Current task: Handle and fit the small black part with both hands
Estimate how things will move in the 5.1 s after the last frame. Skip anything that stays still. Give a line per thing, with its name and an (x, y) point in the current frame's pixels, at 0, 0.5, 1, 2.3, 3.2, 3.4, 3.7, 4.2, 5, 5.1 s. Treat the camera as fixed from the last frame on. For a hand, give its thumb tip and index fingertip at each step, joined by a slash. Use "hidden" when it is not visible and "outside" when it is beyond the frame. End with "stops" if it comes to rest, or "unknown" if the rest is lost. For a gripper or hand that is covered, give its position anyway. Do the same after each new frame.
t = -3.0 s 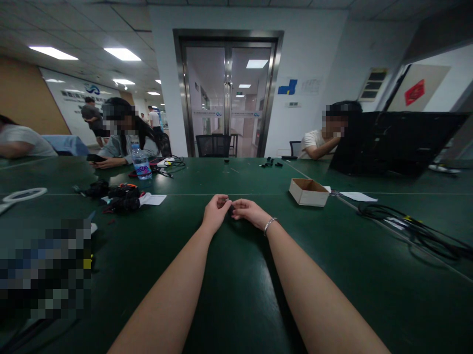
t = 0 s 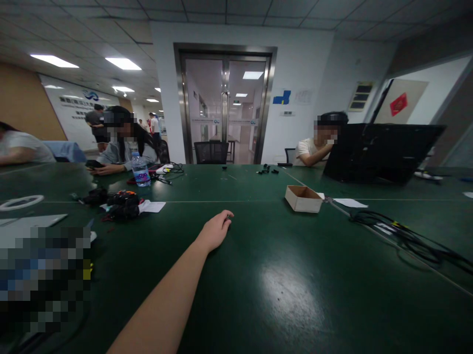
small black part: (230, 217) (229, 218) (226, 218) (233, 208) stops
left hand: (230, 220)/(234, 217) (230, 220)/(234, 217) (229, 219)/(228, 215) (229, 205)/(227, 208) stops

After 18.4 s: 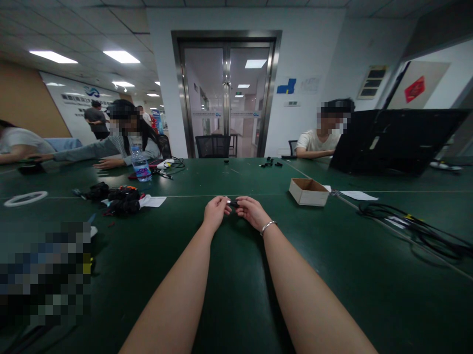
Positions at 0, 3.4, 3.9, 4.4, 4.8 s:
small black part: (233, 204) hidden (348, 260) (274, 226) (238, 209)

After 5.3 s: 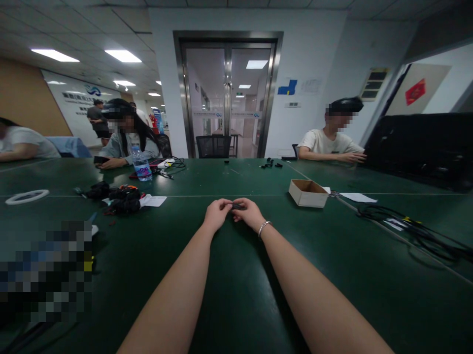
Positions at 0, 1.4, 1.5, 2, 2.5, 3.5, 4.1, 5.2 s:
right hand: (232, 212)/(233, 204) (238, 207)/(238, 199) (238, 207)/(238, 199) (238, 208)/(238, 199) (238, 210)/(239, 199) (238, 202)/(238, 201) stops

